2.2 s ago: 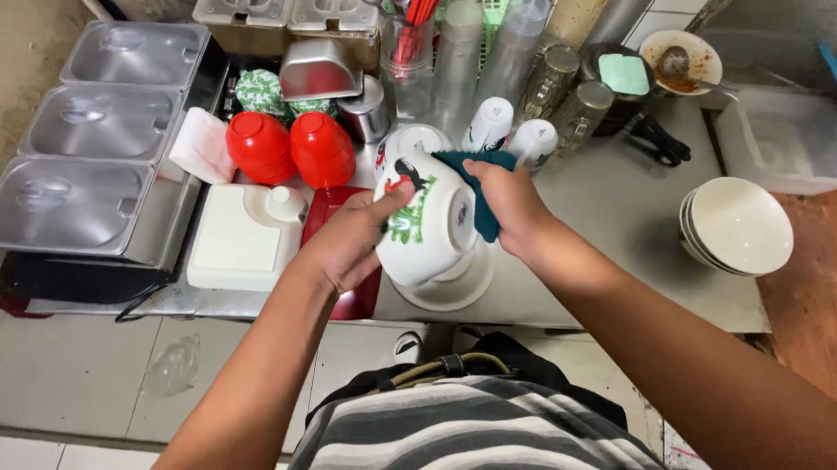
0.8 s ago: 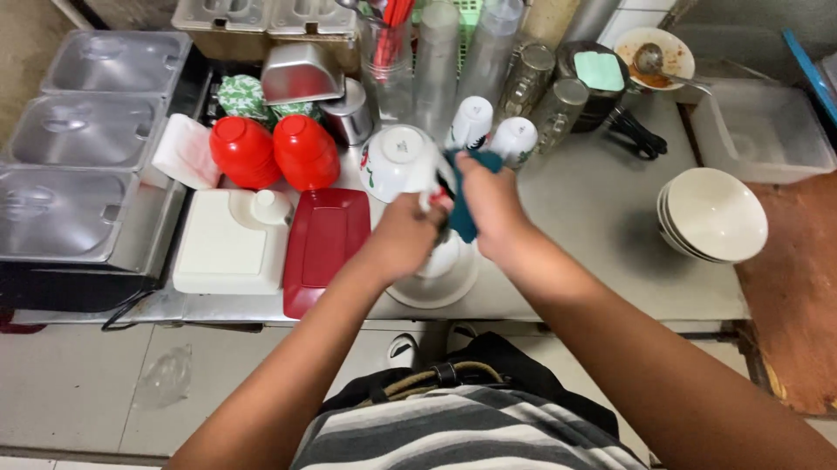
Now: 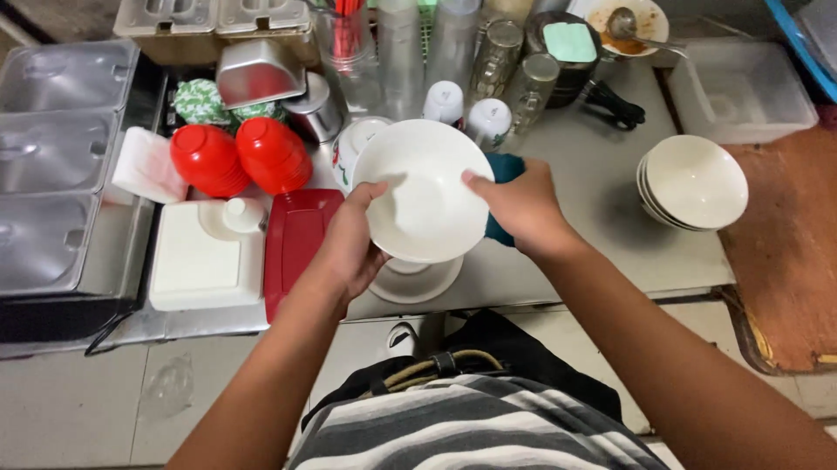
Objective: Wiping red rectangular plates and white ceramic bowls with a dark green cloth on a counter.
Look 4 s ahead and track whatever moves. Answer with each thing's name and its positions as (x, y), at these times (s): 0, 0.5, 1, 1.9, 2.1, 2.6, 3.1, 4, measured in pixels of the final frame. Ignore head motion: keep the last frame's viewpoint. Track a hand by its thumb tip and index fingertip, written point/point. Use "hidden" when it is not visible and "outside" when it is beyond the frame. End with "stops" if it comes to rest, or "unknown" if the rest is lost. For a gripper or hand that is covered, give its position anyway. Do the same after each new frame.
white ceramic bowl with rooster pattern: (422, 191) (418, 172) (426, 181) (477, 152) (491, 139) (485, 145) (509, 144) (489, 149)
dark green cloth: (502, 189) (407, 207) (450, 202) (476, 184) (473, 155) (526, 125) (480, 134) (498, 116)
left hand: (383, 181)/(409, 185) (365, 160)/(381, 151) (375, 163)/(398, 161) (440, 128)/(442, 128) (439, 123)/(446, 127) (439, 114)/(453, 125) (444, 122)/(478, 138) (428, 111)/(466, 140)
right hand: (468, 181)/(483, 175) (415, 223)/(410, 194) (468, 238)/(443, 218) (505, 206)/(473, 180) (467, 157)/(467, 149) (562, 156)/(527, 147) (479, 117)/(470, 115) (506, 93)/(481, 51)

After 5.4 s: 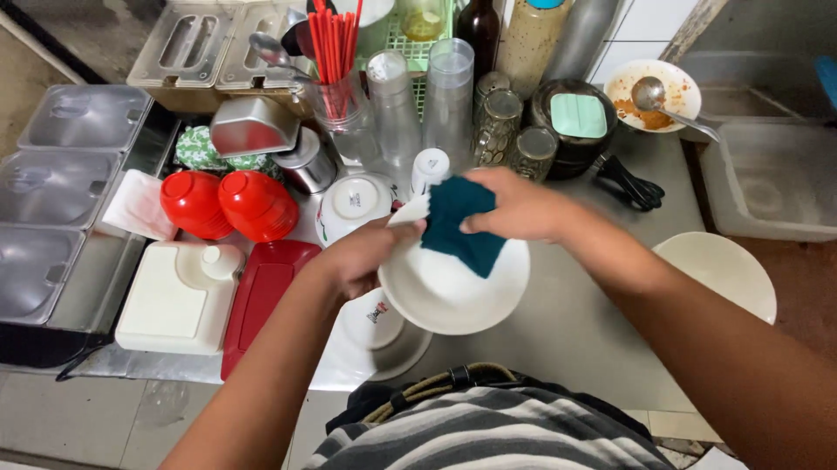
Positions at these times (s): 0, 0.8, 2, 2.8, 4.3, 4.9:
white ceramic bowl with rooster pattern: (454, 265) (429, 235) (423, 212) (449, 279) (442, 259) (441, 281)
dark green cloth: (462, 223) (451, 198) (457, 193) (452, 233) (459, 222) (446, 241)
left hand: (424, 217)/(432, 231) (399, 206)/(397, 225) (387, 206)/(404, 216) (410, 214)/(419, 246) (393, 206)/(426, 227) (396, 217)/(424, 245)
right hand: (465, 224)/(452, 198) (447, 212)/(450, 190) (455, 195)/(457, 177) (456, 233)/(446, 212) (461, 223)/(461, 201) (451, 239)/(442, 212)

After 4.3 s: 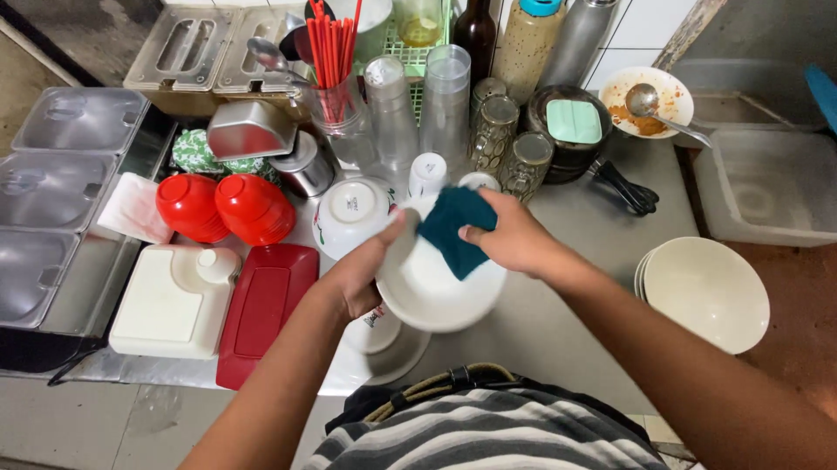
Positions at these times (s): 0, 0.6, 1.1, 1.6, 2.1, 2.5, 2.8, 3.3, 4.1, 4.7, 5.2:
white ceramic bowl with rooster pattern: (441, 265) (440, 287) (425, 240) (424, 236) (403, 214) (413, 234) (407, 242) (386, 266) (326, 266) (293, 304) (304, 331)
dark green cloth: (459, 228) (446, 248) (459, 219) (457, 203) (481, 215) (483, 174) (482, 225) (453, 271) (325, 266) (295, 247) (308, 273)
left hand: (395, 211)/(426, 233) (397, 223)/(424, 250) (375, 223)/(402, 235) (374, 210)/(399, 226) (359, 209)/(371, 221) (390, 247)/(381, 239) (380, 251)/(379, 250) (357, 267)/(354, 264) (300, 240)/(320, 239) (266, 240)/(311, 249) (293, 263)/(319, 284)
right hand: (461, 230)/(461, 208) (450, 246)/(443, 218) (454, 241)/(487, 180) (464, 238)/(478, 157) (487, 191)/(458, 194) (479, 184)/(444, 192) (474, 210)/(449, 215) (422, 274)/(431, 264) (344, 270)/(336, 245) (282, 285)/(295, 246) (306, 280)/(332, 268)

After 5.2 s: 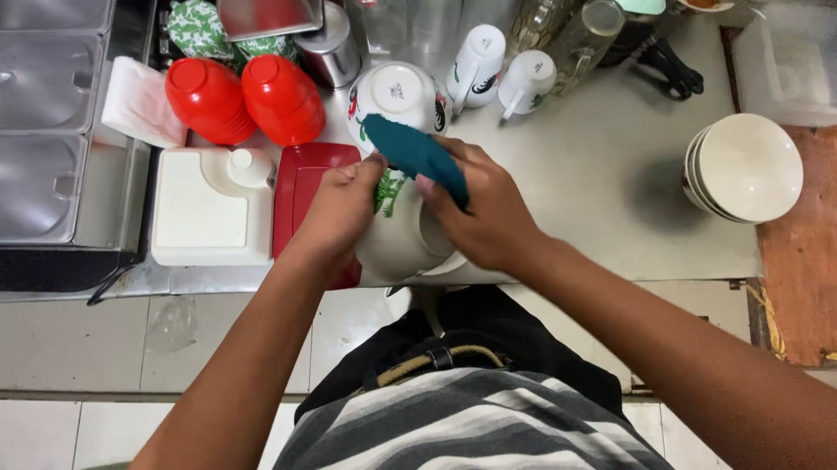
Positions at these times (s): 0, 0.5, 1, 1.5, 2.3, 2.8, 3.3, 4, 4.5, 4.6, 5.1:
white ceramic bowl with rooster pattern: (405, 225) (428, 212) (418, 221) (410, 207) (407, 183) (410, 158) (444, 198) (446, 162) (449, 157) (445, 142) (439, 130)
dark green cloth: (418, 154) (490, 144) (441, 130) (461, 126) (449, 101) (485, 164) (509, 166) (506, 120) (509, 126) (508, 130) (502, 133)
left hand: (380, 149)/(404, 175) (408, 144)/(428, 175) (410, 148)/(425, 180) (390, 146)/(407, 179) (373, 122)/(394, 154) (342, 120)/(383, 119) (448, 150)/(392, 154) (415, 135)/(427, 156) (418, 116)/(432, 132) (411, 107)/(433, 120) (399, 104)/(435, 107)
right hand: (430, 158)/(436, 150) (488, 135)/(457, 164) (464, 147)/(443, 170) (454, 127)/(440, 147) (448, 109)/(442, 138) (490, 107)/(451, 114) (497, 124)/(484, 150) (480, 77)/(468, 91) (492, 88)/(466, 102) (488, 96)/(459, 105) (489, 97)/(468, 98)

